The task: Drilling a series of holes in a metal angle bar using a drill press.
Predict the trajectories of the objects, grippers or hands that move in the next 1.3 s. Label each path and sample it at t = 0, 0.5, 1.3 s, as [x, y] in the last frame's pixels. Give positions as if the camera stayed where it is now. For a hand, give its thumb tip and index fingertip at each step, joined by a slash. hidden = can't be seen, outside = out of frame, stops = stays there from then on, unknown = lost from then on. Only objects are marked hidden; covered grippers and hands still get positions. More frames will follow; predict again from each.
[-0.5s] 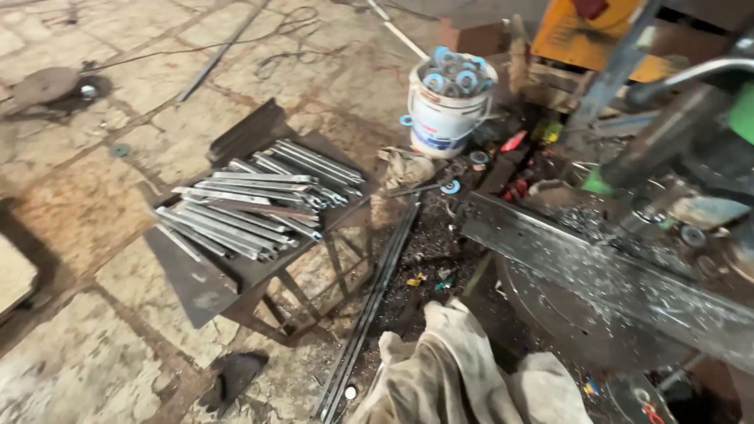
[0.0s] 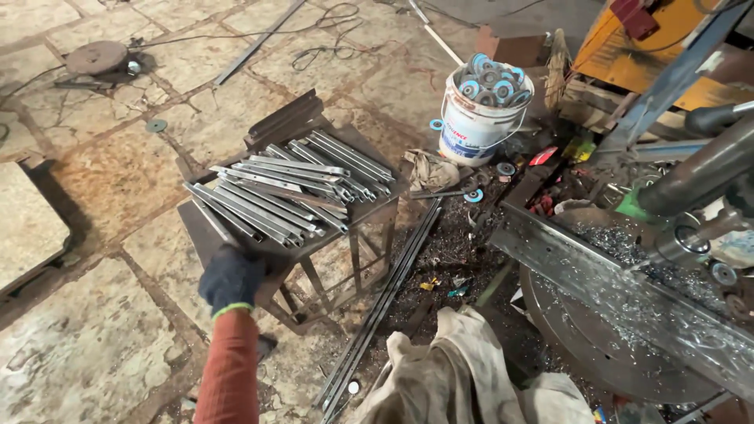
short steel angle bar: [219, 231] [210, 237] [567, 253]
left hand: [262, 258]/[235, 258] [287, 304]/[293, 292] [539, 254]/[546, 236]

